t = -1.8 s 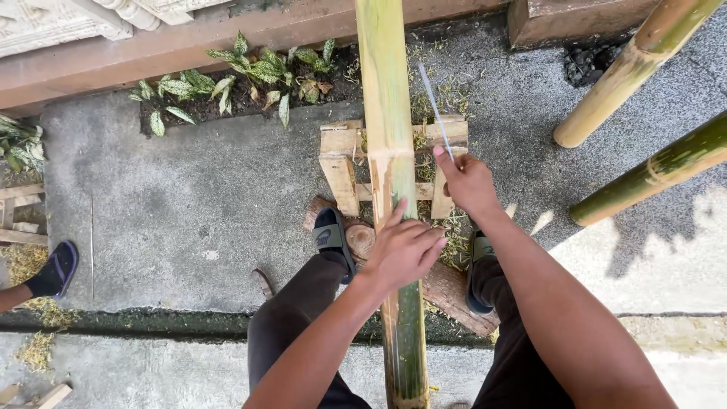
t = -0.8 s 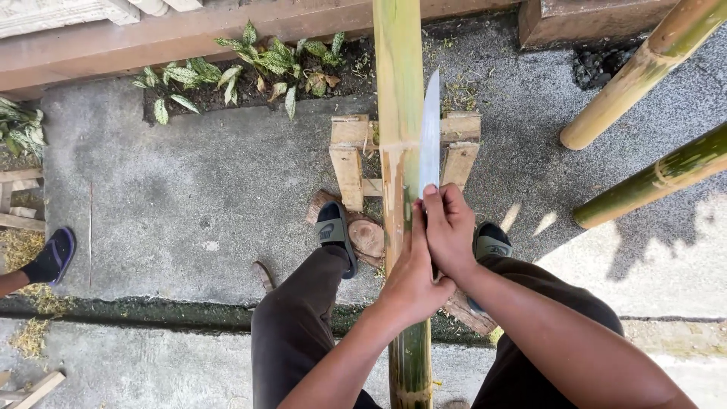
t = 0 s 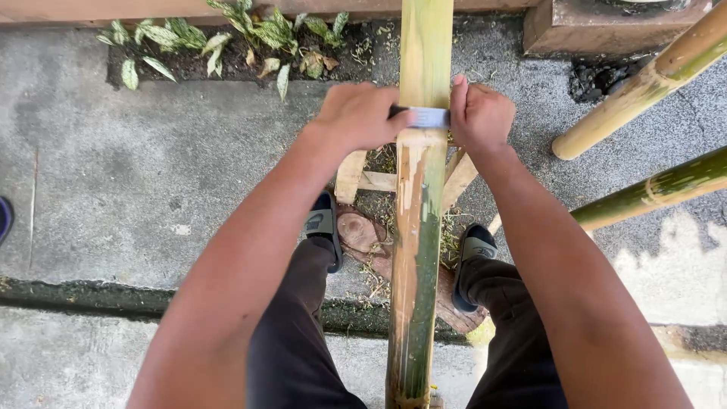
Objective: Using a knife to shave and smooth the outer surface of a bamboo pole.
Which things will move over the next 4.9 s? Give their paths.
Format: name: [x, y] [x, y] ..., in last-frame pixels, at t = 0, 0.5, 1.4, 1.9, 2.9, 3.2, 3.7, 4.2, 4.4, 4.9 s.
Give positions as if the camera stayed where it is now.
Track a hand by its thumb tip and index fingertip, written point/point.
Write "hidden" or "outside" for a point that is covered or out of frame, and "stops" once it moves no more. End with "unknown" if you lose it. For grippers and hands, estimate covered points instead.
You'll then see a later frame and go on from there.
long steel knife with dark handle: [411, 116] [414, 121] [416, 125] [417, 130] [430, 128] [430, 133] [428, 134] [431, 128] [434, 122] [434, 123]
left hand: [416, 124]/[390, 127] [426, 110]/[387, 125] [423, 113]/[386, 125] [427, 115]/[390, 128] [446, 116]/[405, 122] [442, 121]/[402, 129] [444, 122]/[400, 125] [444, 121]/[401, 124] [445, 115]/[401, 124] [449, 117]/[401, 125]
right hand: [456, 81]/[462, 110] [454, 88]/[458, 115] [452, 93]/[455, 118] [453, 95]/[456, 121] [466, 102]/[464, 129] [464, 105]/[462, 130] [464, 115]/[458, 140] [469, 108]/[465, 134] stops

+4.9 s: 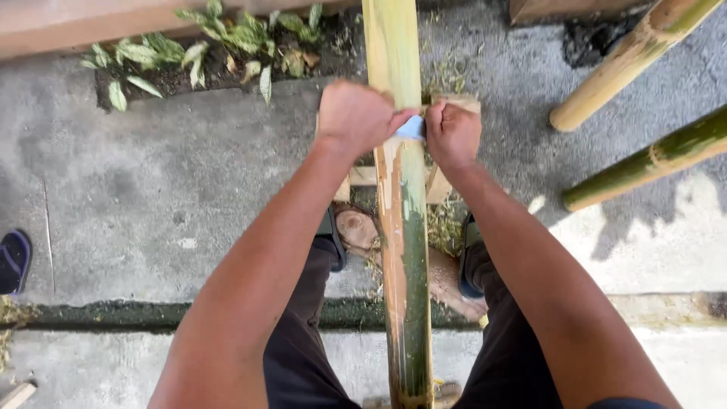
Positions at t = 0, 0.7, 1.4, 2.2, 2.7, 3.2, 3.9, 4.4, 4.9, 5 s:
long steel knife with dark handle: [401, 125] [399, 132] [401, 129] [399, 131] [404, 135] [527, 190] [532, 156] [503, 145] [426, 185] [424, 185]
left hand: [412, 118]/[367, 130] [404, 121]/[366, 134] [416, 115]/[373, 120] [408, 122]/[369, 130] [393, 129]/[377, 161] [495, 216]/[496, 209] [450, 234]/[440, 219] [437, 200]/[426, 195] [406, 173]/[376, 151] [404, 173]/[374, 150]
right hand: [437, 101]/[436, 127] [431, 101]/[433, 125] [438, 106]/[437, 135] [434, 108]/[436, 133] [462, 119]/[479, 104] [500, 201]/[475, 207] [503, 187]/[500, 183] [478, 189]/[474, 182] [430, 202]/[459, 221] [429, 203]/[457, 222]

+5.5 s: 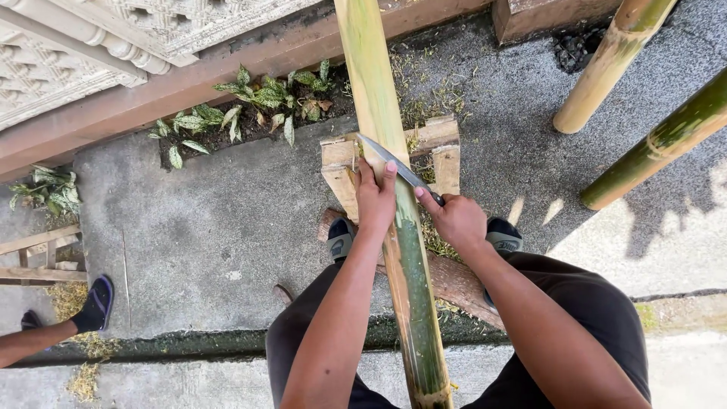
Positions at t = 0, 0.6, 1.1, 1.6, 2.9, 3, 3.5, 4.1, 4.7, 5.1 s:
long steel knife with dark handle: [413, 181] [415, 183] [416, 184] [413, 176] [421, 206] [417, 214] [418, 230] stops
left hand: [393, 164]/[359, 158] [388, 168]/[363, 159] [389, 172]/[363, 161] [392, 164]/[360, 160] [379, 236]/[380, 238] [388, 233]/[374, 213] [391, 231]/[364, 200] [401, 236]/[364, 202] [399, 231]/[366, 202] [398, 230]/[368, 206]
right hand: [417, 194]/[443, 219] [415, 195]/[446, 214] [417, 196]/[449, 215] [418, 190]/[440, 214] [427, 221]/[450, 225] [422, 235]/[446, 229] [410, 240]/[442, 235] [404, 245]/[448, 242] stops

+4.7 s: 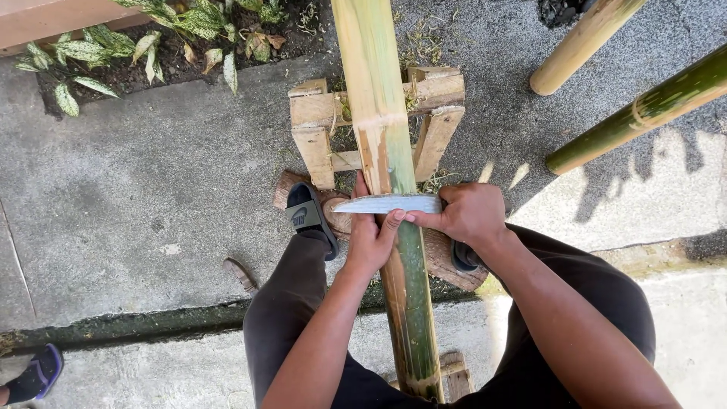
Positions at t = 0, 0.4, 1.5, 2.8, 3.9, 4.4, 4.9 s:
long steel knife with dark handle: [423, 204] [421, 202] [420, 187] [417, 173] [424, 194] [423, 187] [422, 180]
left hand: [404, 211]/[358, 173] [402, 209]/[357, 176] [403, 192]/[360, 166] [391, 174]/[373, 160] [398, 201]/[373, 175] [395, 190]/[383, 178] [387, 179]/[378, 161]
right hand: [406, 224]/[455, 216] [405, 222]/[455, 215] [404, 203]/[446, 203] [398, 188]/[447, 192] [408, 210]/[458, 210] [405, 201]/[455, 202] [411, 191]/[447, 199]

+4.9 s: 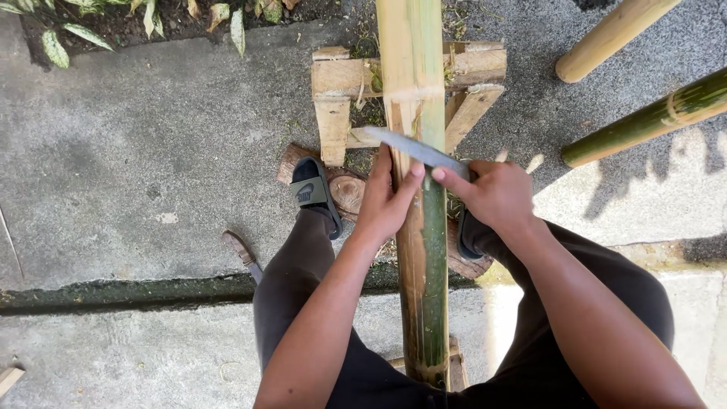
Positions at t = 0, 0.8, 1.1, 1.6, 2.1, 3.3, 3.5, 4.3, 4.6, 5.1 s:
long steel knife with dark handle: [446, 165] [451, 189] [451, 187] [444, 165] [452, 194] [449, 176] [449, 178] [448, 146] [445, 130] [445, 120]
left hand: [415, 162]/[402, 142] [425, 198]/[381, 148] [421, 194]/[381, 151] [406, 161]/[397, 145] [417, 155]/[392, 125] [411, 136]/[397, 117] [410, 135]/[396, 119] [412, 103]/[397, 110] [408, 81]/[389, 57] [411, 69]/[394, 76]
right hand: [436, 176]/[470, 187] [431, 209]/[487, 206] [430, 204]/[484, 202] [426, 181]/[479, 185] [422, 200]/[474, 204] [457, 152]/[478, 182] [457, 152]/[479, 184] [452, 119]/[477, 156] [451, 103]/[478, 140] [452, 90]/[478, 121]

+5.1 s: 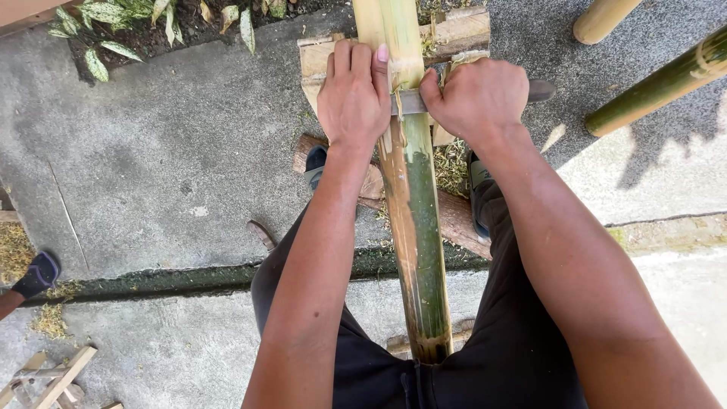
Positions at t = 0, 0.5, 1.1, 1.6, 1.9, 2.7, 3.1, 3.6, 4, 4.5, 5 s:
long steel knife with dark handle: [426, 101] [422, 78] [431, 121] [432, 149] [428, 135] [426, 86] [433, 155] [425, 106] [437, 152] [437, 164] [435, 123]
left hand: [382, 51]/[369, 61] [384, 26]/[370, 41] [385, 77]/[372, 63] [387, 105]/[377, 104] [382, 85]/[370, 95] [390, 9]/outside [383, 117]/[367, 98] [376, 48]/[362, 46] [390, 107]/[369, 82] [386, 120]/[377, 108] [384, 73]/[374, 82]
right hand: [430, 70]/[463, 100] [429, 48]/[460, 74] [429, 94]/[464, 131] [434, 125]/[463, 156] [430, 110]/[462, 148] [428, 58]/[456, 105] [430, 133]/[467, 160] [428, 79]/[465, 118] [436, 123]/[476, 158] [438, 138]/[479, 174] [434, 101]/[471, 137]

